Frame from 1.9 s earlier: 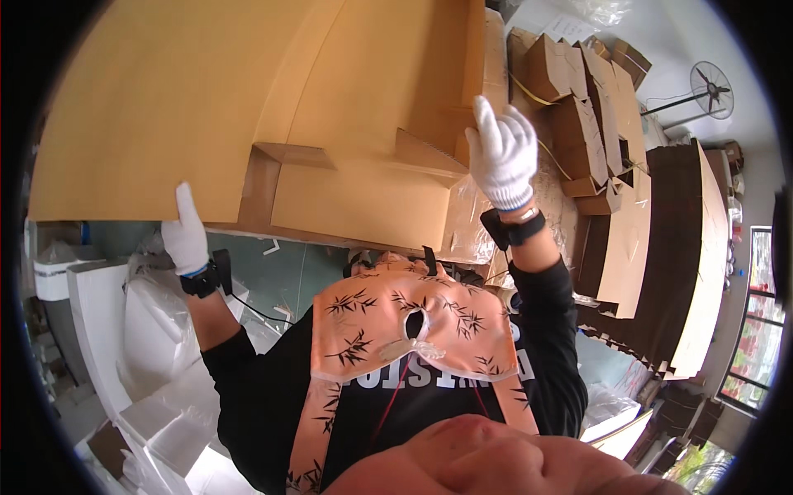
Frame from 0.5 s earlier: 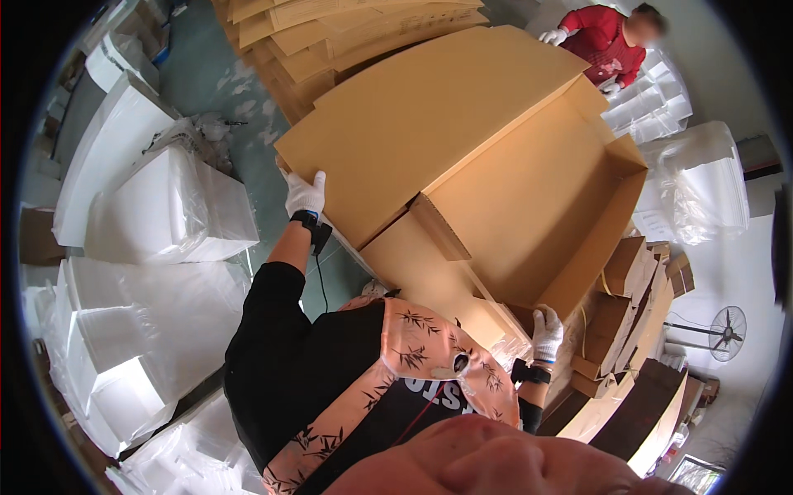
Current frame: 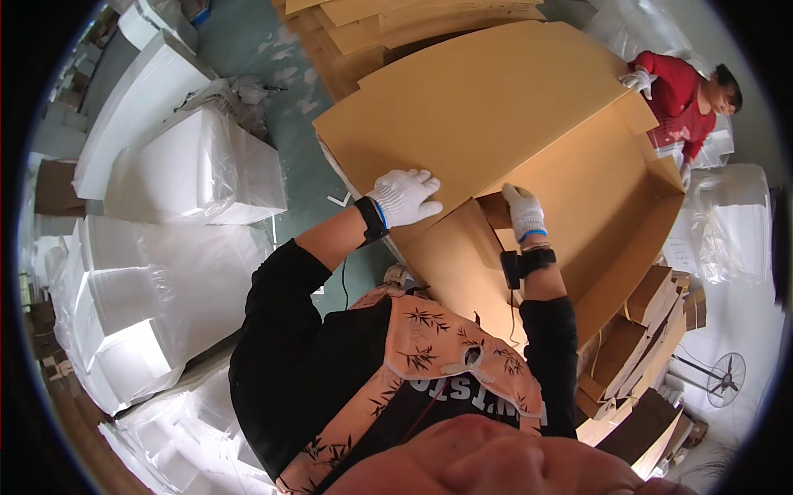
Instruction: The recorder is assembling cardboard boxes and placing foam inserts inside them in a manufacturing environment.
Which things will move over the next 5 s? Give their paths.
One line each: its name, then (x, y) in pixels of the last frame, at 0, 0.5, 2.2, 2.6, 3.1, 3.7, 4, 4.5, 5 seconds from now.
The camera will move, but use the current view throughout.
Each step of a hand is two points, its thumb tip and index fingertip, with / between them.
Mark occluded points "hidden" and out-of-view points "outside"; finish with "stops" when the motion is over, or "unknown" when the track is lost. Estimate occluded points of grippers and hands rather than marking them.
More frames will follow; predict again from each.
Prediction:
large cardboard box with lid: (520, 173) (528, 168) (548, 200) (542, 185) (542, 185) (542, 185) (542, 185) (542, 185) (510, 176)
creased cardboard insert: (590, 440) (590, 440) (590, 440) (590, 440) (580, 422) (635, 386) (627, 284) (590, 239) (520, 272)
left hand: (436, 206)/(432, 181) (472, 221)/(494, 197) (345, 453)/(366, 490) (475, 447)/(478, 441) (463, 283)/(461, 281) (497, 256)/(501, 242) (553, 282)/(563, 228) (505, 223)/(516, 205) (468, 204)/(475, 197)
right hand: (509, 188)/(510, 192) (501, 186)/(492, 193) (540, 326)/(540, 333) (549, 363)/(567, 358) (532, 430)/(534, 441) (583, 436)/(588, 433) (599, 373)/(604, 362) (596, 313)/(621, 295) (558, 322)/(555, 297)

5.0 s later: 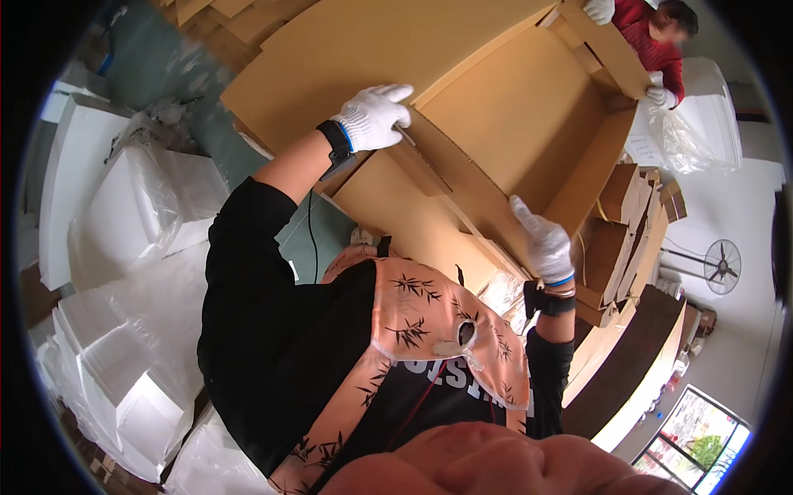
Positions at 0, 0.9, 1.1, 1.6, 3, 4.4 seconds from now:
large cardboard box with lid: (434, 99) (473, 120) stops
white foam corner piece: hidden hidden hidden (226, 394) (226, 394) (251, 358)
left hand: (396, 134)/(401, 125) (342, 296)/(325, 279) (269, 393)/(254, 399) (271, 399)/(253, 400) (248, 427)/(236, 442) (249, 431)/(230, 430)
right hand: (529, 227)/(516, 201) (508, 208)/(513, 183) (499, 206)/(504, 182) (292, 403)/(273, 412) (218, 375)/(217, 373) (316, 306)/(279, 253)

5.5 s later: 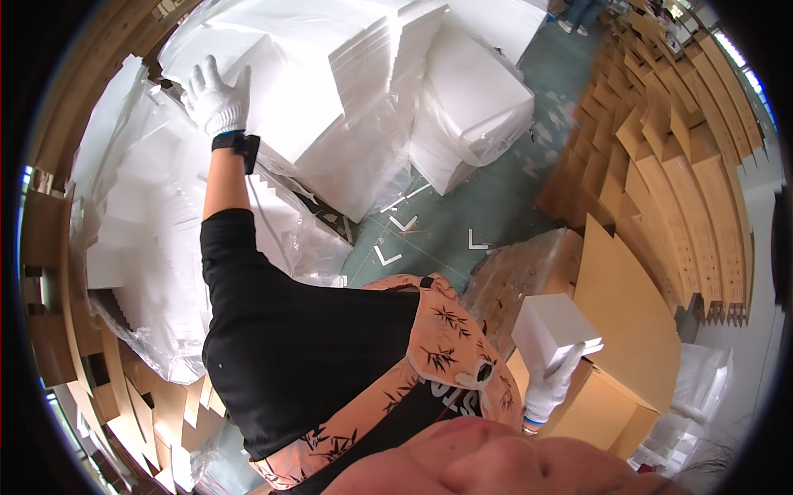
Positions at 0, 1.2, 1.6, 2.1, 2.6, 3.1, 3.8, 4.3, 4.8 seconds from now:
white foam corner piece: (554, 332) (581, 384) (570, 302) (546, 345) (581, 350) stops
white foam corner piece: (567, 339) (586, 394) (580, 313) (553, 354) (511, 449) (511, 459) (490, 475) stops
flat white foam block: hidden (570, 210) (607, 312) (597, 344) (583, 412) (539, 415) (522, 434) stops
left hand: (245, 67)/(215, 56) (518, 189)/(525, 200) (566, 263)/(567, 277) (563, 304)/(558, 315) (548, 370)/(566, 374) (527, 372)/(539, 380) (470, 285)/(502, 284) (478, 273)/(512, 262) (473, 283)/(507, 272)
right hand: (544, 364)/(585, 345) (575, 405)/(605, 402) (561, 296)/(576, 295) (580, 350)/(585, 355) (478, 444)/(492, 433) (487, 430)/(500, 440) (407, 480)/(411, 492) outside outside

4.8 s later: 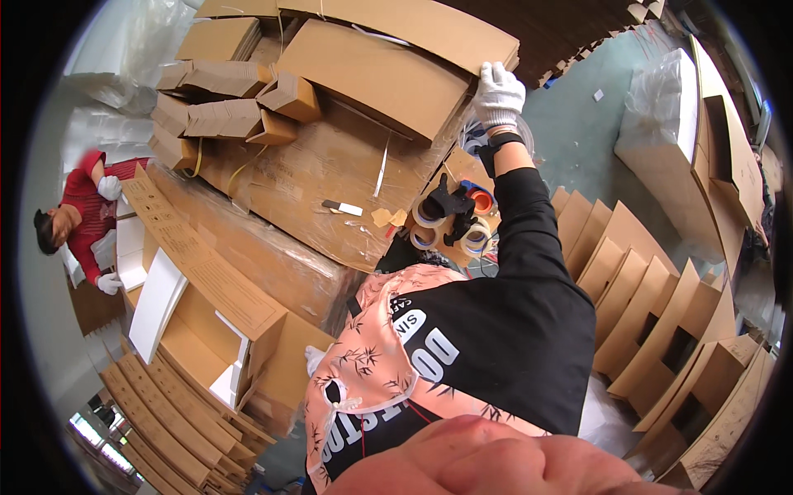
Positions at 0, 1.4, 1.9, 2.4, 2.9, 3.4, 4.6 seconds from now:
long creased cardboard strip: (415, 22) (252, 379) (209, 338) (265, 277) (264, 304) (283, 292) hidden
left hand: (334, 349)/(306, 349) (251, 460)/(241, 451) (227, 414)/(224, 412) (215, 339)/(209, 328) (231, 339)/(240, 337) (267, 373)/(254, 374) (418, 422)/(422, 416)
right hand: (487, 80)/(487, 69) (282, 156)/(287, 158) (245, 187)/(241, 170) (315, 182)/(317, 168) (279, 266)/(274, 243) (299, 265)/(305, 255) (368, 460)/(369, 463)

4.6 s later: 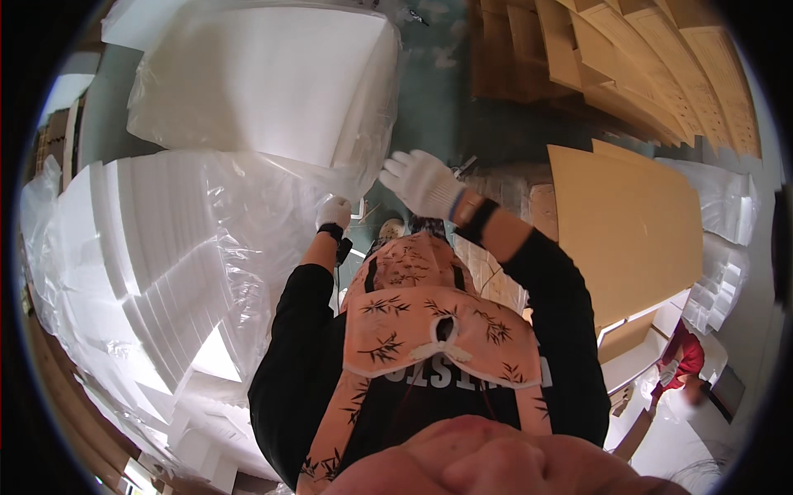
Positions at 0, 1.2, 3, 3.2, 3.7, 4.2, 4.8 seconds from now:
large white foam sheet: (266, 87) (280, 84) (267, 64) (288, 64) (669, 358) (663, 393) (622, 322)
left hand: (347, 203)/(348, 207) (397, 173)/(383, 161) (305, 138)/(264, 140) (319, 139)/(320, 132) (554, 335)/(564, 313) (587, 309)/(601, 298) (573, 336)/(584, 327)
right hand: (404, 193)/(395, 181) (372, 81)/(386, 64) (453, 175)/(454, 161) (484, 202)/(479, 181) (624, 348)/(621, 326) (595, 379)/(613, 380) (555, 343)/(560, 311)

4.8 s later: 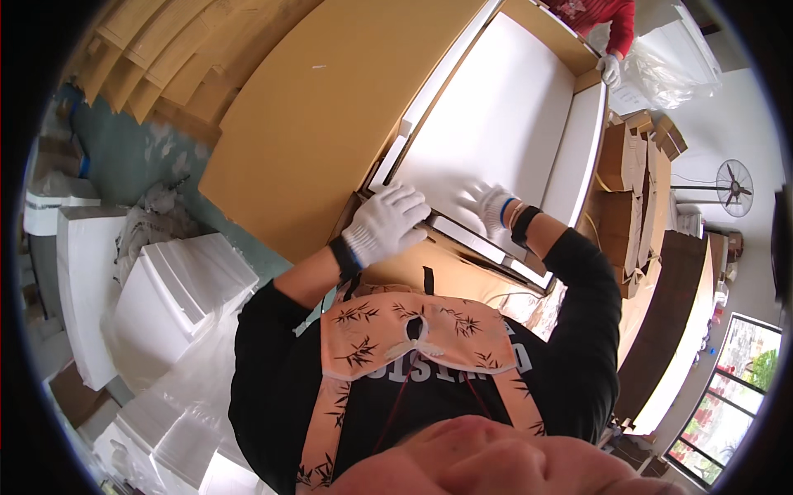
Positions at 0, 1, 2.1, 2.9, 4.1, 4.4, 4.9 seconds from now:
large cardboard box with lid: hidden hidden outside outside outside (566, 488) (582, 414)
left hand: (425, 229)/(424, 207) (377, 268)/(373, 260) (503, 402)/(504, 392) (478, 374)/(476, 363) (612, 446)/(604, 454) (594, 446)/(609, 446) (603, 330)/(598, 333)
right hand: (487, 228)/(453, 200) (538, 345)/(546, 335) outside outside (603, 478)/(602, 479) (489, 478)/(489, 471) (495, 447)/(494, 445)

